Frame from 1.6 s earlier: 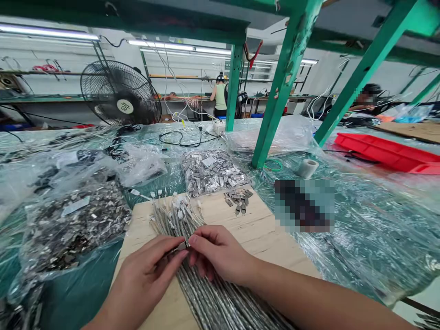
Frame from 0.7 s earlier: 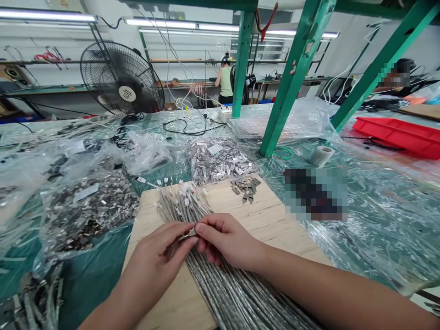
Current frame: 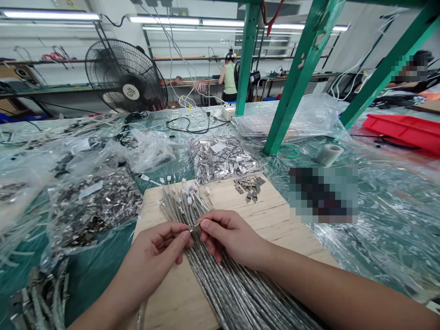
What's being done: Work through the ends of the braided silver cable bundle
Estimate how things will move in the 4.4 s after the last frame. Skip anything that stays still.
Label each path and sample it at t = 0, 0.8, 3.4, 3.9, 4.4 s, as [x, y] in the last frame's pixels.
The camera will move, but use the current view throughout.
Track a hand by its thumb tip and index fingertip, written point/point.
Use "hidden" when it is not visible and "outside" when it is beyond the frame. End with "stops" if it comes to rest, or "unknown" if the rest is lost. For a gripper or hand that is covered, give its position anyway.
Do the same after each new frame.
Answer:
braided silver cable with metal connector end: [192, 229] [192, 231] [196, 237] stops
left hand: [191, 232]/[192, 232] [191, 232]/[191, 250] unknown
right hand: [200, 222]/[201, 235] [199, 224]/[203, 244] [194, 239]/[197, 238] [192, 234]/[200, 238] [202, 233]/[199, 233]

